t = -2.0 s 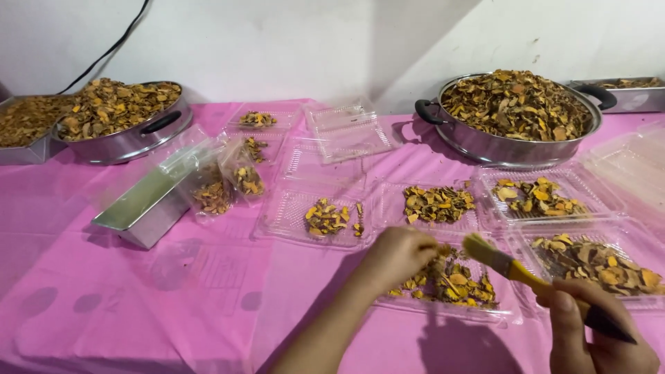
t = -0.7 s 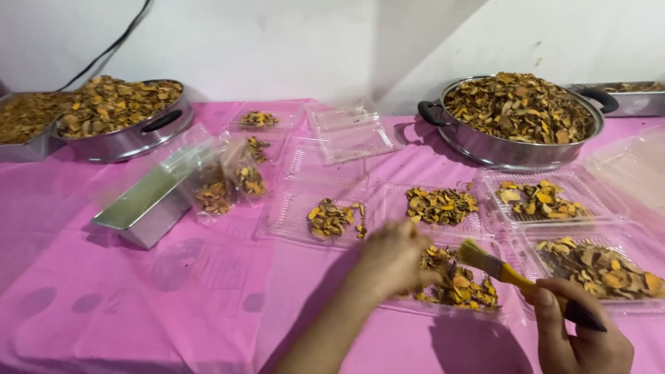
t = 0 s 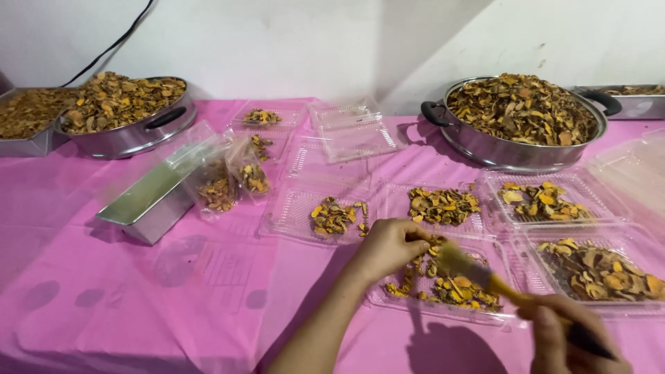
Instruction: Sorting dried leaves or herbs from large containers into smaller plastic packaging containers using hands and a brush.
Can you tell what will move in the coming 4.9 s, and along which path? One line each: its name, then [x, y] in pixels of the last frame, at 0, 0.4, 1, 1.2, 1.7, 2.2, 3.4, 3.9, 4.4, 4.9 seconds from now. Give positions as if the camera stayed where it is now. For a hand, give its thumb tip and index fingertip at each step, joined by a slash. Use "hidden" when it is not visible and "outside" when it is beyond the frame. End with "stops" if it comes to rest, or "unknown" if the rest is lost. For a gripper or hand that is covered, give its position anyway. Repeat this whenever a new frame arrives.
yellow-handled paintbrush: [507, 291] [479, 279] [533, 286] [536, 287] [488, 285] [483, 280] [473, 293] [519, 291] [485, 286] [515, 296]
left hand: [426, 247]/[434, 241] [424, 237]/[430, 236] [431, 267]/[437, 243] [458, 299]/[453, 279] [434, 244]/[439, 237] [430, 244]/[440, 240] [418, 286]/[410, 284] [437, 273]/[419, 279] [434, 238]/[438, 228] [349, 199]/[350, 199]
right hand: [541, 305]/[538, 297] [508, 303]/[505, 292] [563, 293]/[561, 284] [568, 293]/[565, 287] [525, 301]/[522, 292] [517, 300]/[515, 290] [490, 310]/[488, 300] [542, 296]/[544, 293] [521, 308]/[521, 300] [549, 303]/[546, 299]

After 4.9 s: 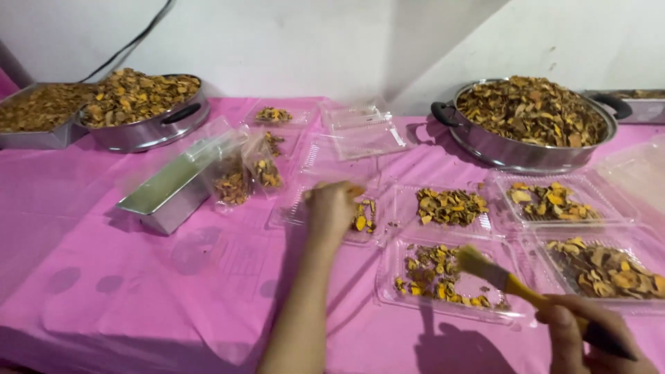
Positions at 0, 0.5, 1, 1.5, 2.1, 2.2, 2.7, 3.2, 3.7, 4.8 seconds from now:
yellow-handled paintbrush: [525, 292] [483, 284] [546, 283] [506, 294] [531, 277] [523, 275] [516, 287] [535, 288] [538, 276] [527, 295]
left hand: [361, 197]/[361, 197] [456, 291]/[438, 254] [446, 244]/[454, 235] [449, 238]/[450, 223] [352, 214]/[356, 194] [383, 241]/[383, 216] [422, 298]/[409, 274] [434, 297]/[412, 271] [436, 292]/[414, 268] [450, 240]/[455, 238]
right hand: [559, 299]/[555, 296] [503, 305]/[500, 292] [569, 307]/[561, 305] [536, 309]/[529, 301] [550, 292]/[549, 283] [535, 293]/[532, 280] [527, 306]/[525, 296] [539, 268]/[544, 275] [529, 249]/[550, 264] [574, 307]/[558, 306]

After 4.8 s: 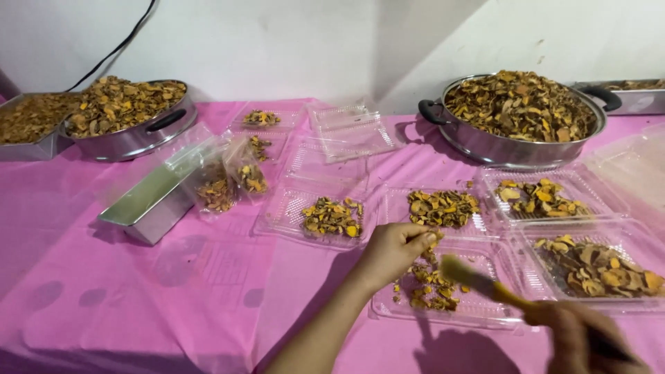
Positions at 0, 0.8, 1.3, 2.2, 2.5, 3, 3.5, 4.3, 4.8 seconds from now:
yellow-handled paintbrush: [509, 297] [523, 290] [530, 292] [534, 293] [518, 296] [482, 291] [496, 285] [536, 293] [524, 286]
left hand: [432, 243]/[438, 240] [357, 191]/[359, 188] [311, 207]/[309, 186] [421, 278]/[410, 280] [429, 254]/[433, 255] [430, 243]/[434, 240] [422, 241]/[428, 238] [317, 206]/[321, 191] [454, 304]/[435, 242]
right hand: [556, 308]/[540, 307] [566, 313]/[555, 301] [590, 314]/[571, 305] [590, 312]/[571, 305] [570, 324]/[556, 310] [529, 312]/[513, 309] [522, 309]/[511, 303] [594, 310]/[574, 305] [564, 305]/[552, 295]

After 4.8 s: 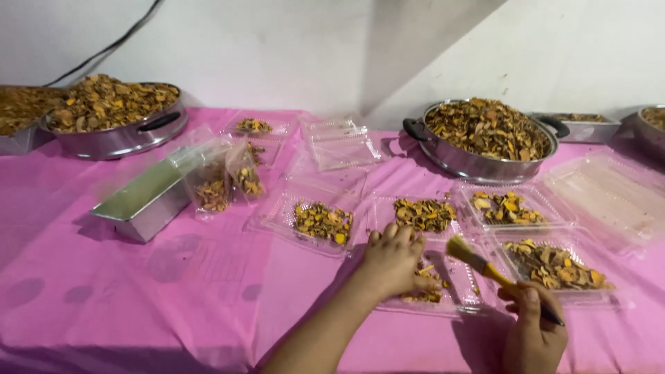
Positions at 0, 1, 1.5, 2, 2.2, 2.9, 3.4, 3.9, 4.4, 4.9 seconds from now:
yellow-handled paintbrush: [498, 276] [494, 273] [452, 294] [476, 296] [458, 283] [484, 284] [478, 288] [468, 279] [487, 275] [492, 281]
left hand: [441, 290]/[423, 238] [415, 258]/[406, 273] [402, 292]/[401, 287] [418, 308]/[391, 288] [414, 293]/[392, 281] [387, 279]/[394, 289] [418, 244]/[426, 240] [420, 240]/[427, 232] [347, 205]/[352, 194] [372, 237]/[374, 222]
right hand: [530, 291]/[521, 283] [528, 288]/[517, 281] [474, 301]/[469, 296] [480, 274]/[485, 288] [471, 268]/[472, 271] [505, 273]/[503, 272] [518, 297]/[499, 296] [508, 289]/[491, 289] [531, 285]/[511, 282] [537, 294]/[521, 288]

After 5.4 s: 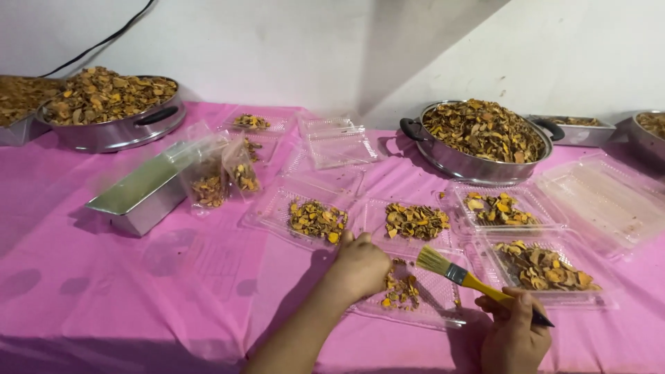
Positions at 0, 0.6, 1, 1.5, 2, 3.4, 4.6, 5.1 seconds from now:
yellow-handled paintbrush: [478, 285] [479, 286] [476, 284] [470, 282] [459, 268] [470, 282] [448, 305] [457, 314]
left hand: [375, 285]/[374, 289] [384, 275]/[380, 278] [391, 283]/[386, 276] [394, 260]/[404, 263] [404, 236]/[411, 227] [365, 252]/[365, 240] [369, 285]/[375, 285] [399, 312]/[390, 286]
right hand: [526, 295]/[507, 291] [527, 296]/[508, 293] [526, 293]/[507, 291] [510, 291]/[498, 288] [487, 292]/[476, 288] [501, 294]/[495, 289] [478, 312]/[466, 314] [475, 304]/[471, 316]

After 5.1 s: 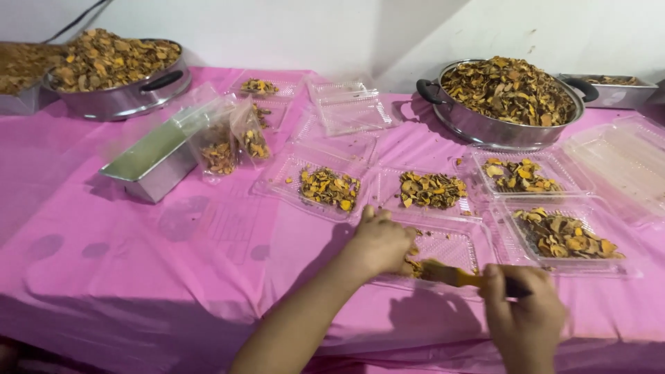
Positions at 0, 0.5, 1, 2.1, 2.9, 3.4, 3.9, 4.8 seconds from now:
yellow-handled paintbrush: [470, 279] [498, 256] [460, 265] [441, 264] [440, 273] [443, 256] [511, 269] [494, 255]
left hand: [411, 277]/[402, 252] [424, 231]/[421, 240] [420, 210]/[425, 211] [406, 258]/[405, 252] [399, 266]/[392, 271] [411, 279]/[397, 262] [403, 258]/[405, 267] [316, 179]/[318, 165]
right hand: [488, 270]/[484, 282] [534, 264]/[523, 264] [491, 264]/[485, 265] [461, 272]/[454, 271] [433, 266]/[447, 272] [457, 273]/[458, 268] [541, 275]/[535, 274] [510, 267]/[514, 261]

